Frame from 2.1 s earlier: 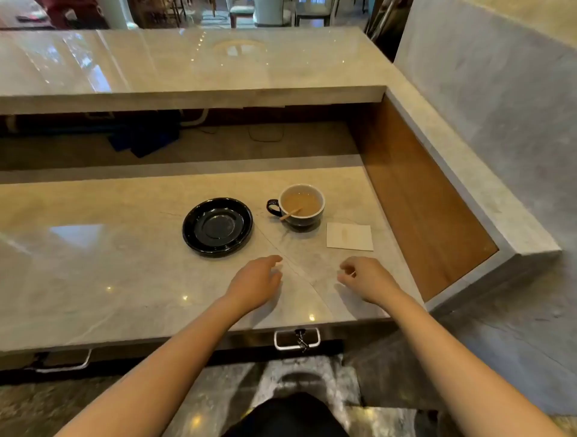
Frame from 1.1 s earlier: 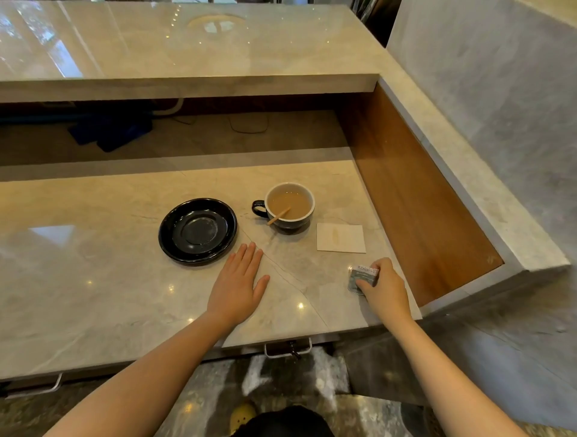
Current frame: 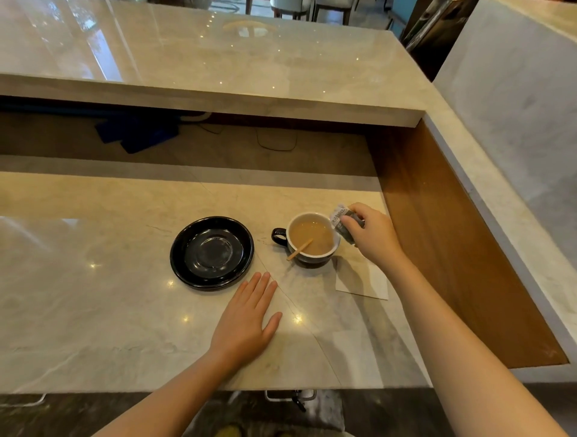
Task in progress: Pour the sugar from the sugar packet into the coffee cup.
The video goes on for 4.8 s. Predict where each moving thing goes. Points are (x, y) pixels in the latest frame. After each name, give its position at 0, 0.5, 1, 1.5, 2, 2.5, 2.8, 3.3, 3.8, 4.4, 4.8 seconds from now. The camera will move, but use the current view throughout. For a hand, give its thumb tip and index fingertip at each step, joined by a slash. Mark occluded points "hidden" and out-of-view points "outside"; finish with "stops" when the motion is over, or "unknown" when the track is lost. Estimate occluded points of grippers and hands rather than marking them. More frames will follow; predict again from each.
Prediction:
grey-green and white sugar packet: (345, 223) (342, 214) (340, 211) (341, 211) (340, 216) (347, 219) (348, 229) (367, 248) (380, 291) (390, 353) (396, 350)
right hand: (342, 214)/(340, 218) (338, 219)/(339, 213) (330, 216)/(334, 208) (333, 213)/(334, 210) (330, 217)/(335, 217) (336, 224)/(336, 228) (340, 225)/(341, 219) (367, 243)/(367, 239) (391, 285)/(384, 280) (394, 337)/(389, 336) (399, 326)/(392, 323)

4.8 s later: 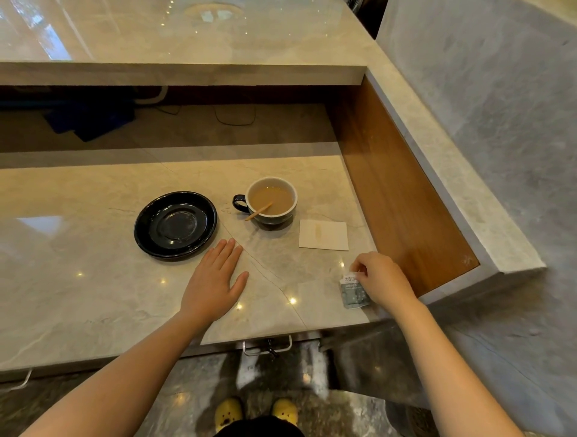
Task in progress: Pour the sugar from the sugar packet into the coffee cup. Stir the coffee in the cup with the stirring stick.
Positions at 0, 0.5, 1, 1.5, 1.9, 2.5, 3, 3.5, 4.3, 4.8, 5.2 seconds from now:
wooden stirring stick: (259, 212) (259, 212) (276, 205) (293, 198) (265, 195) (294, 200) (274, 189) (282, 204) (288, 200) (265, 185) (291, 184)
right hand: (357, 270)/(351, 269) (323, 244)/(325, 233) (250, 222)/(252, 217) (299, 193)/(295, 191) (267, 185)/(264, 186) (304, 186)/(296, 191) (277, 178)/(273, 183) (288, 191)/(283, 197) (294, 189)/(290, 193) (269, 177)/(266, 177) (303, 164)/(297, 171)

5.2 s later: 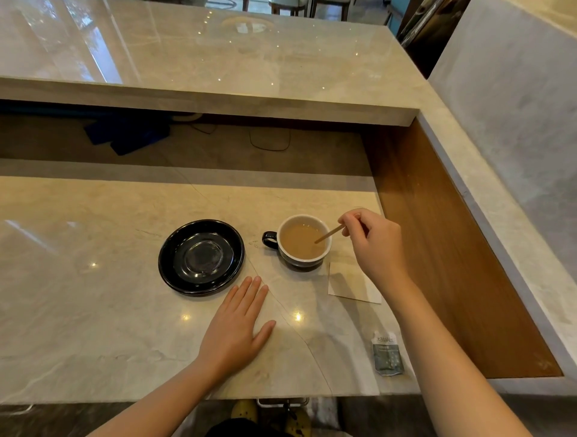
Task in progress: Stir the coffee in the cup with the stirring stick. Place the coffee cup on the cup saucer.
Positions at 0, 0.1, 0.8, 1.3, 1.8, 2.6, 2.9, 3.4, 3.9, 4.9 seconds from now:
wooden stirring stick: (331, 232) (335, 234) (340, 233) (344, 264) (355, 270) (353, 298) (350, 295) (350, 304) stops
left hand: (274, 319)/(265, 283) (274, 318)/(265, 283) (274, 319)/(265, 283) (274, 319)/(265, 282) (275, 319)/(264, 283) (275, 320)/(264, 283) (275, 319)/(264, 282) (275, 320)/(265, 284) (261, 254)/(260, 229) (280, 221)/(282, 240)
right hand: (348, 215)/(339, 220) (350, 215)/(340, 220) (356, 219)/(348, 221) (364, 264)/(360, 256) (374, 290)/(371, 288) (353, 319)/(356, 324) (345, 314)/(350, 319) (289, 316)/(301, 292) (280, 323)/(300, 296) (281, 323)/(300, 292)

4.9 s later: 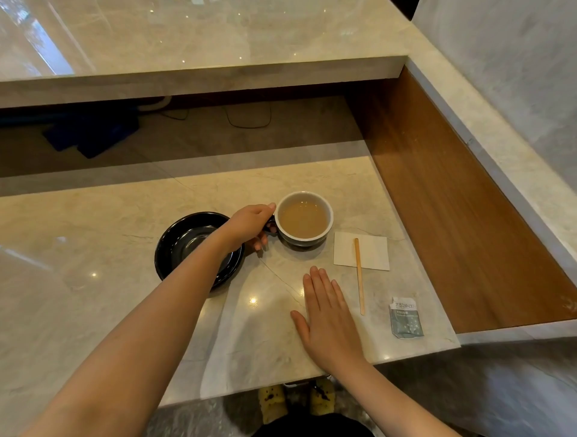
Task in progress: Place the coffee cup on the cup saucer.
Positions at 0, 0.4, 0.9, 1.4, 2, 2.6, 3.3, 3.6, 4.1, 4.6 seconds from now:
black coffee cup with white interior: (304, 218) (304, 218) (307, 218) (300, 219) (238, 225) (200, 241) stops
left hand: (275, 202)/(280, 222) (267, 198)/(275, 225) (269, 210)/(284, 224) (262, 206)/(270, 227) (202, 216)/(199, 238) (166, 229)/(159, 257) (167, 226)/(169, 254) (165, 227)/(166, 257) (159, 256)/(153, 235) (156, 251)/(163, 242)

